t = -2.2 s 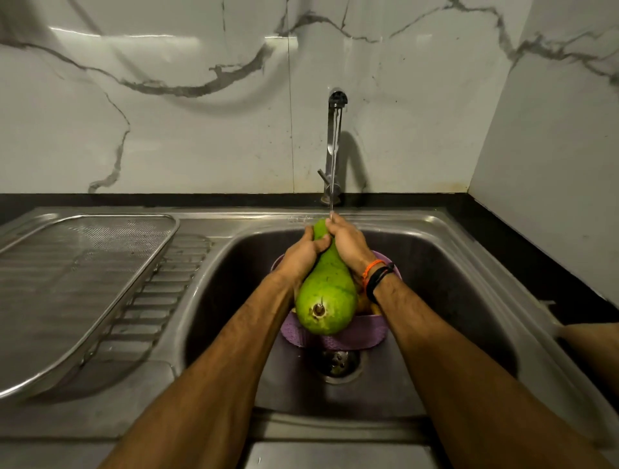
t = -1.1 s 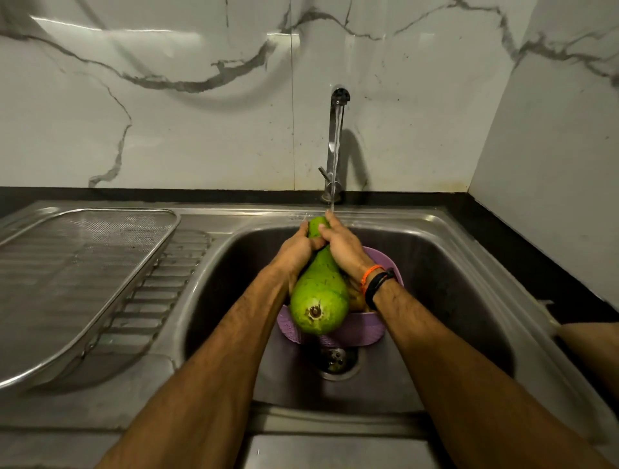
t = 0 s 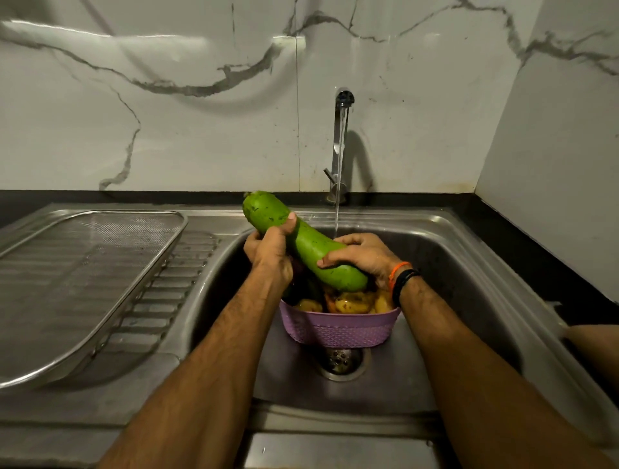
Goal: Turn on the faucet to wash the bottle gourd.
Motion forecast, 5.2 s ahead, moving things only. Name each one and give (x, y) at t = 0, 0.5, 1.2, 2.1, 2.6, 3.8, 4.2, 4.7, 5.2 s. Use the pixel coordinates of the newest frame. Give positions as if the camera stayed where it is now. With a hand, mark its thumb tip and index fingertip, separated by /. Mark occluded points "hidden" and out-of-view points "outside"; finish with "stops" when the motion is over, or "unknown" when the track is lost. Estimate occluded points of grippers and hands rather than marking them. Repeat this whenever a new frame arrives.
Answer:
light green bottle gourd: (306, 244) (303, 236) (326, 262) (331, 258) (326, 253) (333, 260) (331, 263) (341, 266) (336, 264)
left hand: (300, 218)/(281, 221) (301, 218)/(275, 228) (339, 235)/(328, 231) (328, 238)/(331, 234) (325, 230)/(329, 229) (320, 222)/(318, 220) (316, 228)/(311, 219) (329, 228)/(322, 219) (328, 225)/(320, 214)
right hand: (316, 266)/(326, 251) (327, 219)/(334, 236) (331, 220)/(327, 223) (329, 218)/(338, 210) (321, 225)/(333, 211) (317, 217)/(318, 216) (309, 225)/(320, 217) (327, 213)/(346, 206) (317, 221)/(332, 209)

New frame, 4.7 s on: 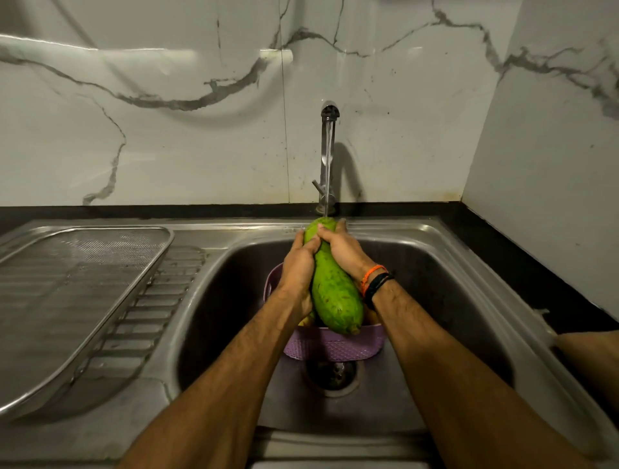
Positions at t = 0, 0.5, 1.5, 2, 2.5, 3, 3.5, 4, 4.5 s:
light green bottle gourd: (332, 278) (326, 276) (322, 271) (323, 272) (311, 266) (318, 267) (322, 271) (320, 249) (316, 256)
left hand: (318, 240)/(311, 230) (317, 237)/(309, 226) (323, 238)/(307, 226) (327, 242)/(315, 227) (315, 237)/(298, 220) (325, 237)/(305, 218) (322, 239)/(307, 219) (310, 232)/(330, 235) (310, 233)/(290, 217)
right hand: (316, 225)/(335, 217) (306, 233)/(321, 221) (322, 236)/(327, 223) (323, 230)/(326, 216) (312, 228)/(313, 214) (321, 227)/(326, 213) (319, 228)/(329, 216) (326, 225)/(335, 215) (309, 219)/(325, 209)

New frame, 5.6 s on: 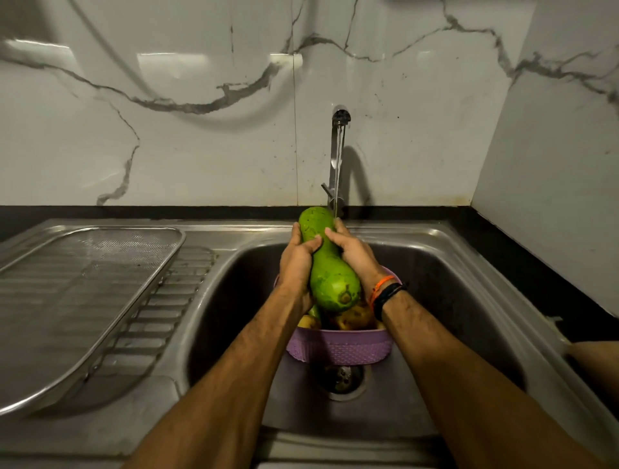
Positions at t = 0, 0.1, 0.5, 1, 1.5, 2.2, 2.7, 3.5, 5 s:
light green bottle gourd: (329, 261) (332, 262) (331, 260) (342, 268) (331, 266) (333, 271) (318, 270) (386, 240) (251, 317)
left hand: (325, 242)/(303, 224) (327, 242)/(306, 223) (311, 238)/(300, 225) (329, 236)/(327, 228) (316, 233)/(299, 220) (320, 237)/(322, 224) (314, 233)/(335, 251) (299, 239)/(324, 242) (278, 297)/(252, 255)
right hand: (322, 232)/(335, 219) (326, 224)/(343, 212) (316, 237)/(329, 220) (333, 230)/(320, 236) (306, 219)/(326, 215) (324, 223)/(341, 213) (325, 233)/(338, 231) (405, 217)/(431, 242) (288, 309)/(281, 296)

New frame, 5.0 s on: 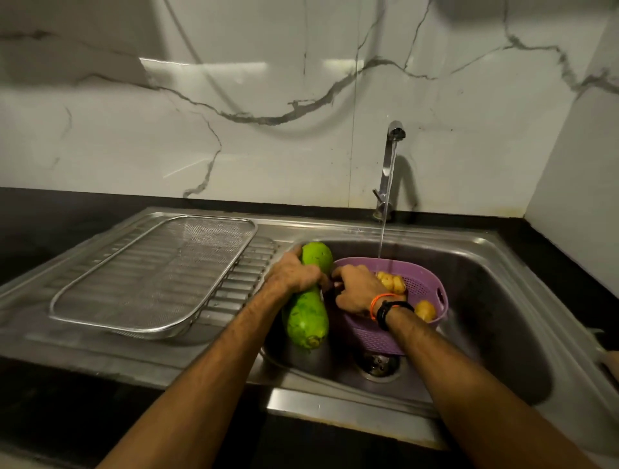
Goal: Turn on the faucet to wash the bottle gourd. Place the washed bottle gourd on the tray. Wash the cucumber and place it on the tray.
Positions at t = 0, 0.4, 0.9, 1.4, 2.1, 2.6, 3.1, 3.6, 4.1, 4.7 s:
light green bottle gourd: (309, 296) (314, 298) (203, 240) (186, 270) (177, 274) stops
dark green cucumber: hidden hidden hidden hidden (355, 298) (355, 298) (355, 298) (350, 290) (367, 262) (377, 249)
left hand: (332, 283)/(310, 248) (337, 285)/(314, 245) (235, 225)/(208, 184) (214, 255)/(191, 222) (200, 270)/(175, 252) (295, 245)/(284, 223) (352, 305)/(336, 283) (347, 281)/(336, 275) (353, 235)/(345, 240) (379, 248)/(387, 243)
right hand: (337, 296)/(331, 284) (336, 296)/(331, 287) (251, 260)/(244, 230) (231, 271)/(223, 248) (244, 276)/(227, 248) (336, 261)/(333, 241) (388, 291)/(387, 280) (385, 297)/(382, 283) (369, 282)/(378, 257) (385, 237)/(378, 247)

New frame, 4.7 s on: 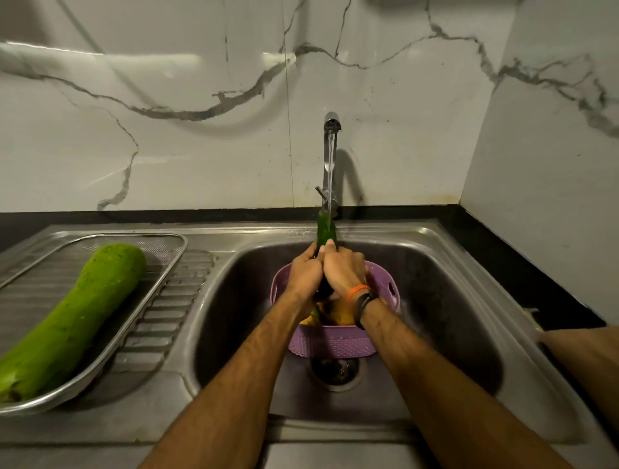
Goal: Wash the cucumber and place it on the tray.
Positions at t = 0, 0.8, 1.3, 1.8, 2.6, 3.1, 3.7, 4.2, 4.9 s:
dark green cucumber: (325, 250) (322, 256) (320, 265) (328, 269) (318, 267) (325, 268) (326, 264) (323, 265) (317, 267)
left hand: (326, 250)/(334, 244) (324, 248)/(323, 238) (318, 252)/(319, 240) (324, 254)/(330, 242) (316, 247)/(325, 243) (323, 254)/(332, 242) (315, 251)/(323, 241) (320, 254)/(321, 238) (313, 246)/(326, 244)
right hand: (332, 238)/(326, 248) (324, 240)/(330, 228) (316, 242)/(323, 232) (322, 236)/(331, 229) (304, 237)/(315, 233) (320, 232)/(328, 227) (326, 243)/(330, 231) (325, 247)/(324, 236) (298, 230)/(305, 235)

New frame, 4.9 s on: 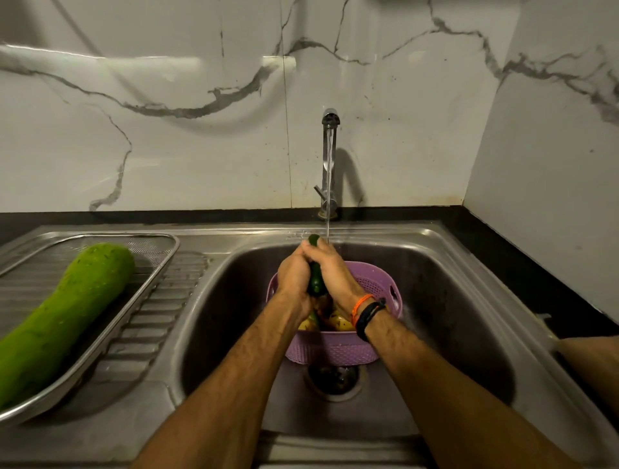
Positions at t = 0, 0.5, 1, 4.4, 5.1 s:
dark green cucumber: (315, 269) (327, 273) (317, 273) (317, 278) (321, 264)
left hand: (311, 247)/(325, 246) (323, 250)/(333, 241) unknown
right hand: (295, 230)/(303, 236) (310, 221)/(327, 222) (298, 233)/(300, 242) (300, 229)/(311, 235) (331, 241)/(327, 228)

